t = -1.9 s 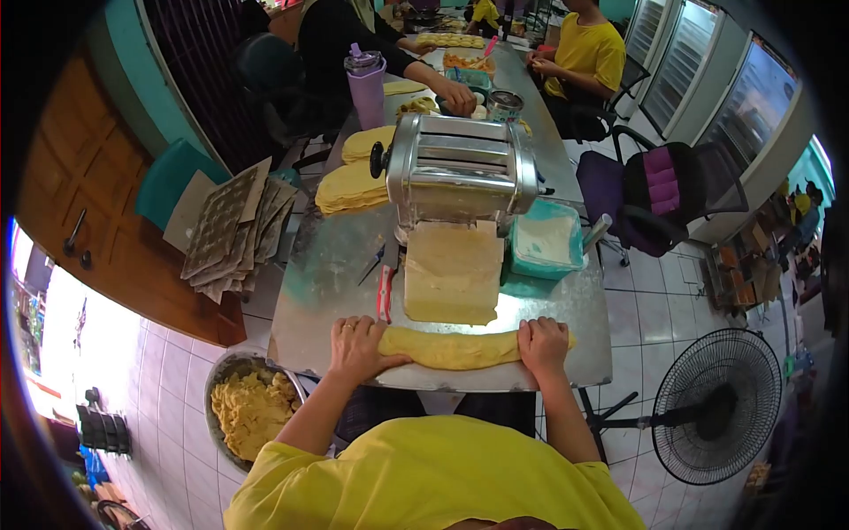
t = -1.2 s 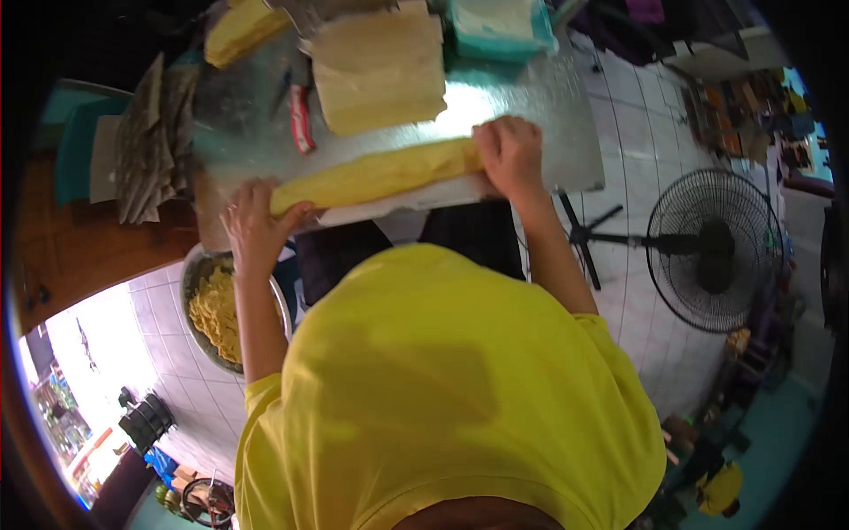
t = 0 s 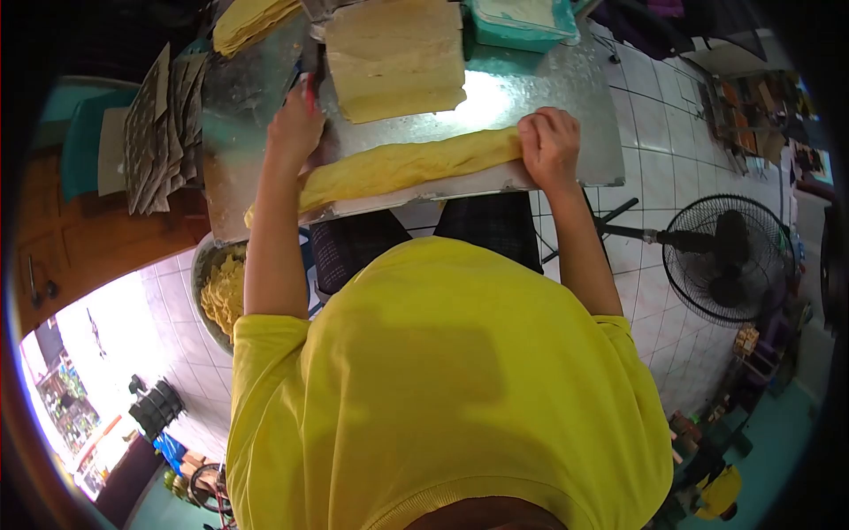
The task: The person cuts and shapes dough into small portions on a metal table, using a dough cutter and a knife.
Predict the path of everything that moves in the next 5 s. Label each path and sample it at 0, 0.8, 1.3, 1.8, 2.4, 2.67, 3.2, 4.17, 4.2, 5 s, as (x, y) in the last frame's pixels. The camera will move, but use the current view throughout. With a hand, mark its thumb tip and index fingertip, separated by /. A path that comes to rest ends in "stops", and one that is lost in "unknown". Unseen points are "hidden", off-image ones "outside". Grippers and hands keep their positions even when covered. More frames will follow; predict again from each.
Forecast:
yellow dough log: (405, 164) (455, 181) (424, 161) (425, 163) (422, 164) (411, 164) (401, 169) (381, 169) (380, 168) (360, 176)
red-handled knife: (312, 77) (493, 117) (603, 197) (580, 177) (546, 161) (537, 175) (538, 177) (502, 180) (502, 179) (486, 186)
left hand: (321, 107)/(299, 90) (453, 188)/(459, 151) (538, 163)/(530, 133) (526, 159)/(518, 133) (521, 158)/(516, 138) (501, 156)/(501, 144) (489, 165)/(482, 136) (462, 167)/(459, 150) (462, 165)/(459, 151) (443, 170)/(437, 155)
right hand: (518, 119)/(526, 126) (501, 119)/(460, 113) (595, 199)/(594, 201) (579, 195)/(584, 193) (543, 185)/(553, 185) (539, 199)/(546, 197) (536, 201)/(544, 202) (500, 204)/(513, 205) (497, 204)/(510, 205) (488, 209)/(499, 210)

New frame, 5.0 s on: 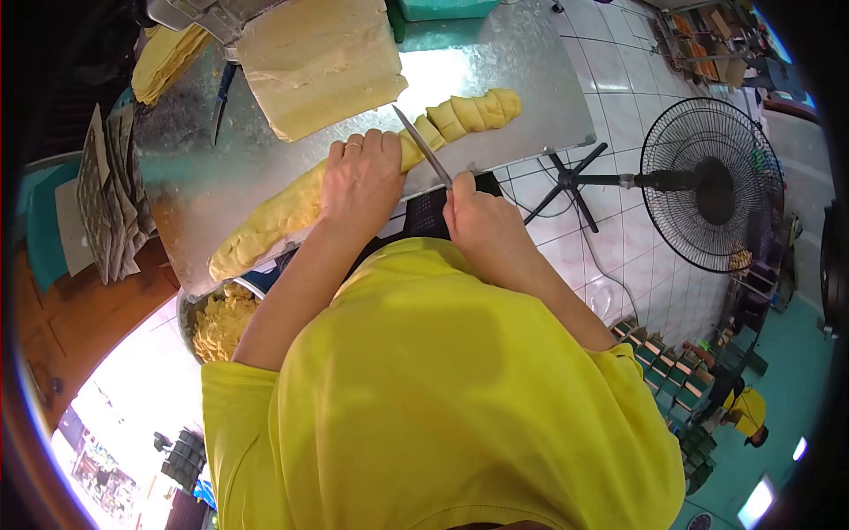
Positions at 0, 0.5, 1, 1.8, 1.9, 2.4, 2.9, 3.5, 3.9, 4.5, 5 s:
yellow dough log: (309, 197) (304, 200) (296, 205) (283, 216) (283, 215) (282, 215) (279, 208) (265, 220) (259, 237) (253, 243) (250, 248)
red-handled knife: (446, 179) (428, 153) (424, 187) (424, 189) (413, 194) (388, 161) (411, 174) (390, 175) (367, 192) (345, 167) (347, 199)
left hand: (397, 169)/(386, 155) (395, 172)/(385, 148) (381, 175)/(369, 164) (366, 186)/(351, 157) (363, 183)/(349, 170) (367, 184)/(350, 167) (309, 206)/(275, 177) (336, 168)/(312, 146) (327, 183)/(300, 159) (326, 189)/(295, 161) (313, 203)/(292, 184)
right hand: (453, 203)/(466, 201) (437, 173)/(446, 173) (429, 214)/(443, 210) (428, 217)/(441, 212) (418, 221)/(432, 216) (403, 187)/(410, 180) (418, 190)/(433, 188) (397, 199)/(410, 193) (377, 214)/(391, 206) (371, 186)/(371, 175) (366, 225)/(373, 214)

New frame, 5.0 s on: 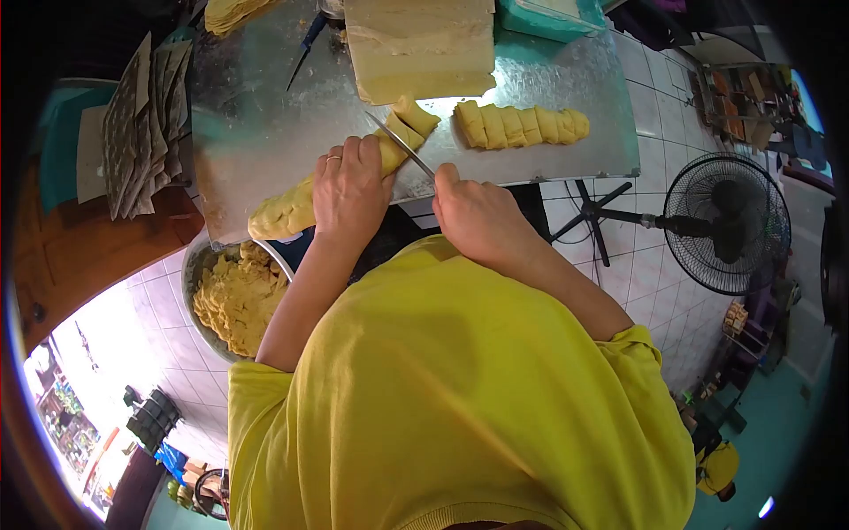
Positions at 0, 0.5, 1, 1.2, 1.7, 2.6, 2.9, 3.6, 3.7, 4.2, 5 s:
yellow dough log: (308, 201) (307, 205) (302, 208) (301, 206) (324, 170) (308, 203) (307, 165) (302, 172) (301, 171) (298, 185) (280, 194)
red-handled knife: (430, 174) (424, 165) (406, 175) (383, 157) (412, 150) (364, 166) (370, 139) (334, 148) (331, 148) (360, 177) (340, 166)
row of three dough slices: hidden hidden hidden (398, 124) (409, 108) stops
left hand: (384, 173)/(372, 146) (376, 185)/(360, 152) (371, 183)/(358, 165) (371, 180)/(353, 160) (345, 173)/(315, 155) (320, 215)/(291, 185) (316, 180)/(293, 146) (322, 173)/(303, 157) (321, 174)/(300, 159) (311, 190)/(286, 173) (299, 195)/(268, 178)
right hand: (442, 204)/(452, 194) (443, 188)/(448, 180) (420, 200)/(430, 191) (407, 180)/(411, 172) (422, 170)/(433, 164) (394, 180)/(394, 174) (389, 155)/(391, 148) (354, 162)/(355, 152) (349, 160)/(350, 152) (388, 199)/(390, 187) (365, 180)/(368, 172)

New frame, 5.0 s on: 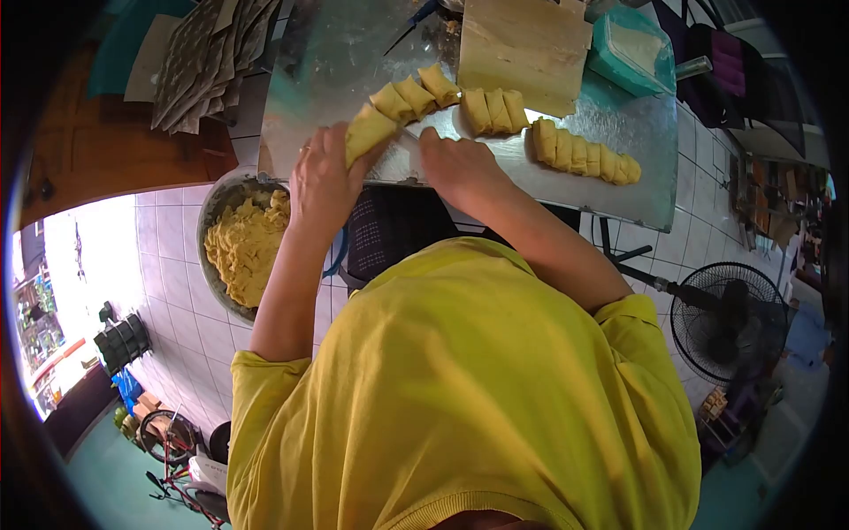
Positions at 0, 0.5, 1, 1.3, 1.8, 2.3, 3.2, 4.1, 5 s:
yellow dough log: (356, 143) (357, 145) (353, 143) (351, 154) (347, 161) (338, 173) (390, 148) (367, 137) (391, 148)
red-handled knife: (417, 139) (398, 155) (386, 138) (420, 159) (378, 168) (393, 168) hidden hidden (434, 170)
left hand: (373, 150)/(348, 124) (366, 154)/(345, 132) (364, 155)/(345, 131) (359, 174)/(327, 143) (347, 177)/(332, 154) (347, 190)/(321, 169) (405, 155)/(382, 133) (397, 109)/(385, 94) (394, 169)/(377, 149)
right hand: (436, 159)/(441, 153) (418, 175)/(424, 163) (400, 170)/(405, 160) (432, 185)/(436, 176) (395, 192)/(405, 184) (413, 187)/(414, 178) (419, 181)/(426, 176) (441, 188)/(449, 181) (439, 191)/(452, 185)

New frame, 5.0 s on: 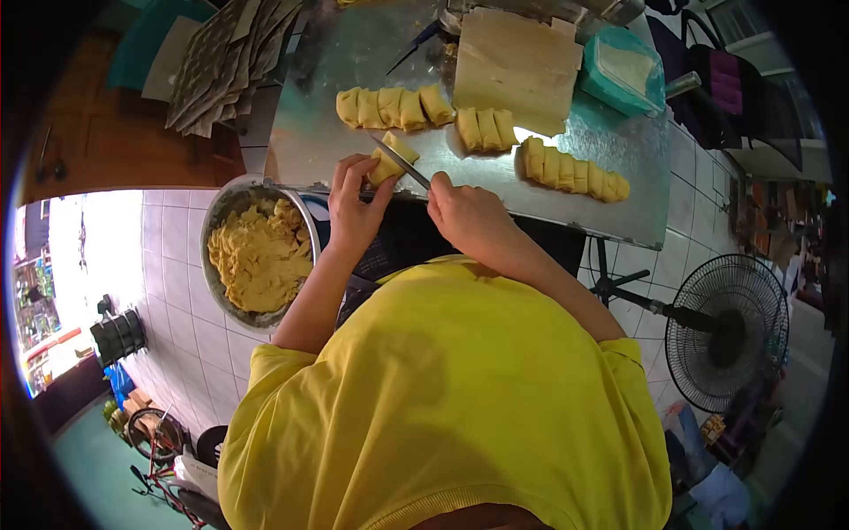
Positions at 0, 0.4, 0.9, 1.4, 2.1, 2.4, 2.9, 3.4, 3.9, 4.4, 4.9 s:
yellow dough log: (387, 162) (383, 172) (360, 183) (451, 205) (499, 188) (484, 201) (455, 191) (395, 182) (428, 180) (505, 193) (488, 194)
red-handled knife: (426, 183) (414, 177) (448, 193) (651, 194) (641, 168) stops
long row of dough slices: (573, 174) (573, 174) (573, 174) (573, 174) (572, 171) (572, 170) (599, 150) stops
row of three dough slices: (486, 130) (486, 130) (486, 130) (486, 130) (486, 130) (486, 130) (486, 130) (432, 115) (408, 93) stops
left hand: (390, 181)/(375, 161) (390, 185)/(376, 166) (368, 191)/(355, 189) (449, 157)/(453, 184) (492, 179)/(500, 171) (481, 190)/(482, 184) (450, 189)/(452, 173) (376, 175)/(385, 162) (423, 178)/(423, 155) (490, 196)/(490, 174) (479, 202)/(486, 179)
right hand: (430, 203)/(442, 198) (426, 199)/(436, 192) (460, 212)/(466, 206) (650, 199)/(655, 193) (558, 188)/(577, 156) (531, 178)/(552, 151) (553, 117)/(579, 95) (417, 141)/(430, 96) (445, 166)/(447, 139) (509, 196)/(513, 188) (488, 201)/(486, 179)

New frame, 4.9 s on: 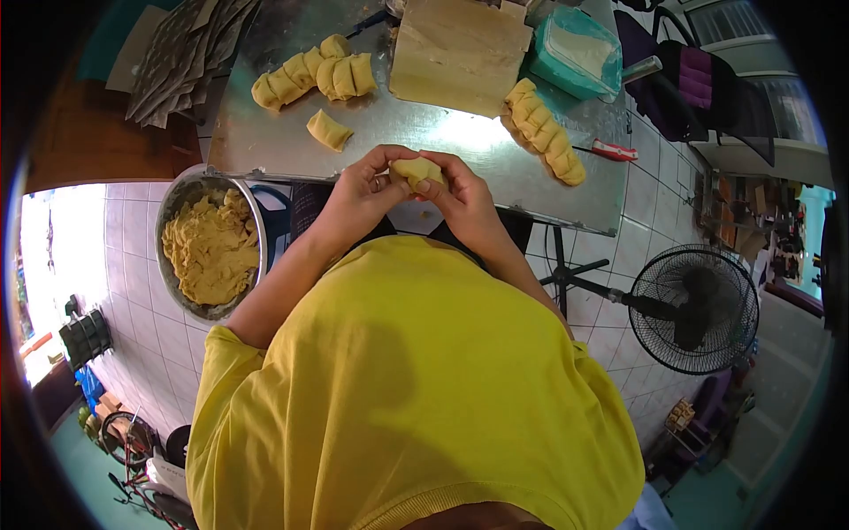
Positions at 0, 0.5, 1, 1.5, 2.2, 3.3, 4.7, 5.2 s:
yellow dough log: (418, 174) (414, 170) (443, 166) (423, 175) (422, 181) (411, 175) (394, 172) (428, 168)
left hand: (407, 183)/(416, 159) (393, 167)/(406, 145) (418, 187)/(429, 164) (420, 175)/(418, 158) (424, 180)/(427, 164) (411, 174)/(420, 151) (396, 156)/(413, 153) (431, 148)/(443, 142)
right hand: (417, 181)/(418, 159) (427, 196)/(422, 166) (440, 167)/(440, 151) (432, 183)/(432, 153) (438, 178)/(430, 158) (425, 188)/(420, 154) (561, 174)/(563, 166) (521, 184)/(530, 162)

